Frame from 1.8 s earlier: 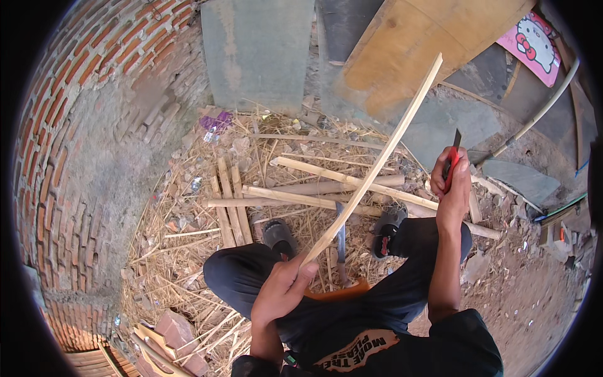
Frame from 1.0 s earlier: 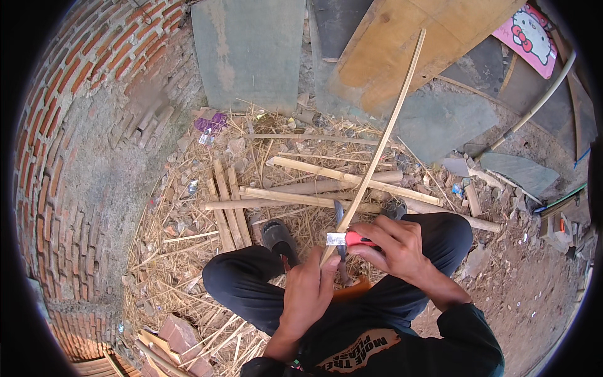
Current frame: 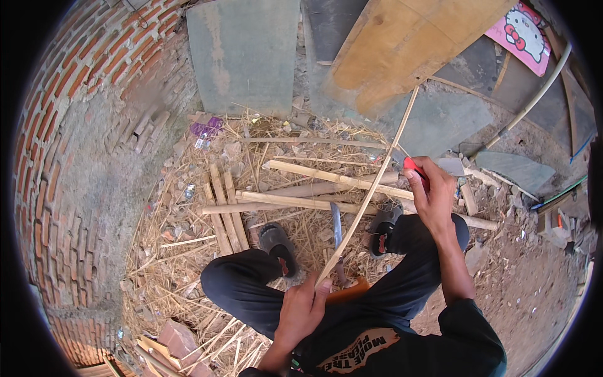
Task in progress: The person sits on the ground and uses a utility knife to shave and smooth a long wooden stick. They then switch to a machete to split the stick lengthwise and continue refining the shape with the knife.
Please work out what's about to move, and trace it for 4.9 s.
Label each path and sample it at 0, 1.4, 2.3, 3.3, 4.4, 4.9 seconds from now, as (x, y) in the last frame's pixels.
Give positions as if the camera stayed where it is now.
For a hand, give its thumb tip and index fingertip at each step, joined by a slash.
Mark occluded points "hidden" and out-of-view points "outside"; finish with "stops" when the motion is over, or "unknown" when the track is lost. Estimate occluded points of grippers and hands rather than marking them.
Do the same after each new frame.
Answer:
long flat bamboo stick: (372, 190) (367, 166) (327, 182) (285, 220) (336, 172) (356, 162)
red utility knife: (412, 169) (352, 236) (329, 223) (315, 151) (352, 228) (341, 246)
left hand: (326, 280)/(320, 285) (324, 266)/(315, 271) (297, 285)/(290, 286) (270, 306)/(269, 316) (297, 268)/(313, 281) (316, 264)/(324, 274)
right hand: (407, 170)/(411, 163) (347, 247)/(354, 229) (329, 230)/(335, 213) (313, 158)/(317, 148) (343, 238)/(348, 220) (339, 257)/(343, 237)

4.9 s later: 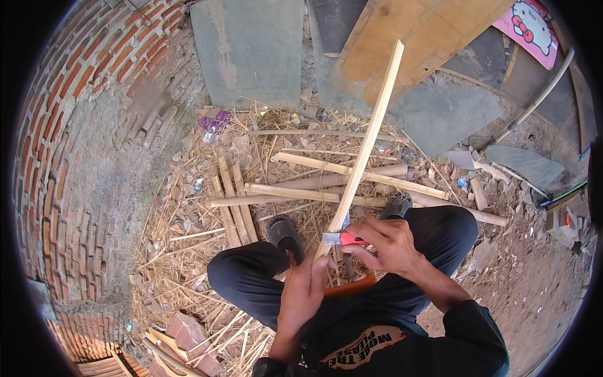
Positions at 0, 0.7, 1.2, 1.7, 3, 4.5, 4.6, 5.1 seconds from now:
long flat bamboo stick: (365, 154) (362, 149) (372, 184) (368, 160) (354, 221) (366, 163) (369, 183) (354, 208)
red utility knife: (349, 238) (344, 235) (419, 148) (346, 241) (435, 98) (357, 224) (395, 174) (433, 114)
left hand: (323, 257)/(331, 267) (324, 259)/(321, 254) (326, 283)/(324, 283) (325, 261)/(324, 264) (307, 308)/(306, 314) (322, 266)/(325, 278) (323, 276)/(324, 286) (311, 295)/(315, 312)
right hand: (346, 250)/(351, 230) (340, 247)/(346, 228) (409, 155)/(413, 150) (342, 252)/(347, 234) (428, 104)/(432, 105) (358, 224)/(364, 210) (380, 190)/(386, 178) (430, 116)/(430, 123)

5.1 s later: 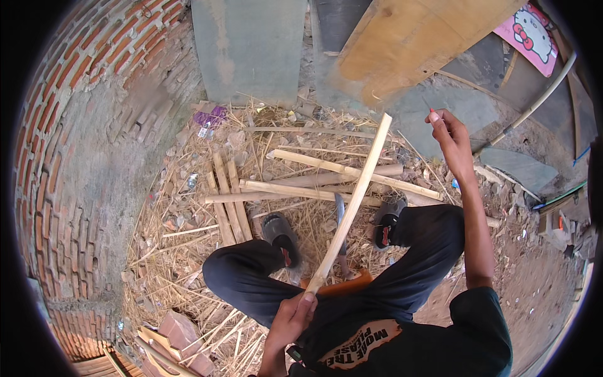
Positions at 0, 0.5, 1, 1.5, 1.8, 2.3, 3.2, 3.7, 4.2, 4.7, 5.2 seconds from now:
long flat bamboo stick: (353, 205) (365, 181) (361, 156) (372, 143) (366, 142) (370, 169) (369, 152) (374, 184) (353, 158) (364, 153) (358, 154)
red utility knife: (434, 115) (387, 177) (368, 232) (355, 243) (353, 239) (398, 178) (354, 243) (406, 166) (368, 225) (350, 242) (354, 230)
left hand: (310, 292)/(314, 310) (317, 265)/(329, 280) (316, 255)/(326, 268) (322, 255)/(325, 268) (320, 254)/(323, 269) (321, 267)/(324, 283) (317, 259)/(326, 268) (321, 276)/(325, 284) (309, 258)/(317, 265) (321, 254)/(321, 260) (319, 256)/(317, 264)
right hand: (432, 117)/(431, 124) (366, 186)/(362, 179) (361, 241)/(366, 220) (349, 254)/(355, 235) (350, 248)/(356, 231) (390, 185)/(396, 174) (348, 253)/(354, 235) (399, 169)/(404, 160) (361, 234)/(367, 219) (344, 254)/(351, 237) (350, 240)/(357, 224)

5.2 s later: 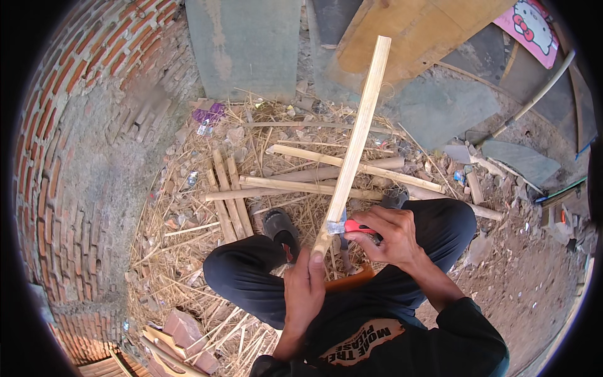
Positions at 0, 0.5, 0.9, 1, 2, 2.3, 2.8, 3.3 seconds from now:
long flat bamboo stick: (356, 148) (375, 185) (380, 184) (381, 183) (330, 161) (350, 157) (351, 162) (351, 180)
red utility knife: (353, 226) (420, 150) (414, 163) (418, 165) (380, 189) (350, 231) (346, 231) (366, 202)
left hand: (318, 254)/(317, 261) (320, 277)/(318, 286) (321, 272)/(317, 287) (322, 270)/(320, 281) (309, 248)/(315, 256) (322, 250)/(324, 254) (324, 253)/(323, 255) (325, 261)/(322, 265)
right hand: (349, 236)/(356, 220) (411, 150)/(414, 150) (393, 167)/(393, 161) (390, 170)/(388, 168) (372, 203)/(374, 194) (346, 243)/(348, 223) (344, 242)/(347, 223) (360, 212)/(364, 195)

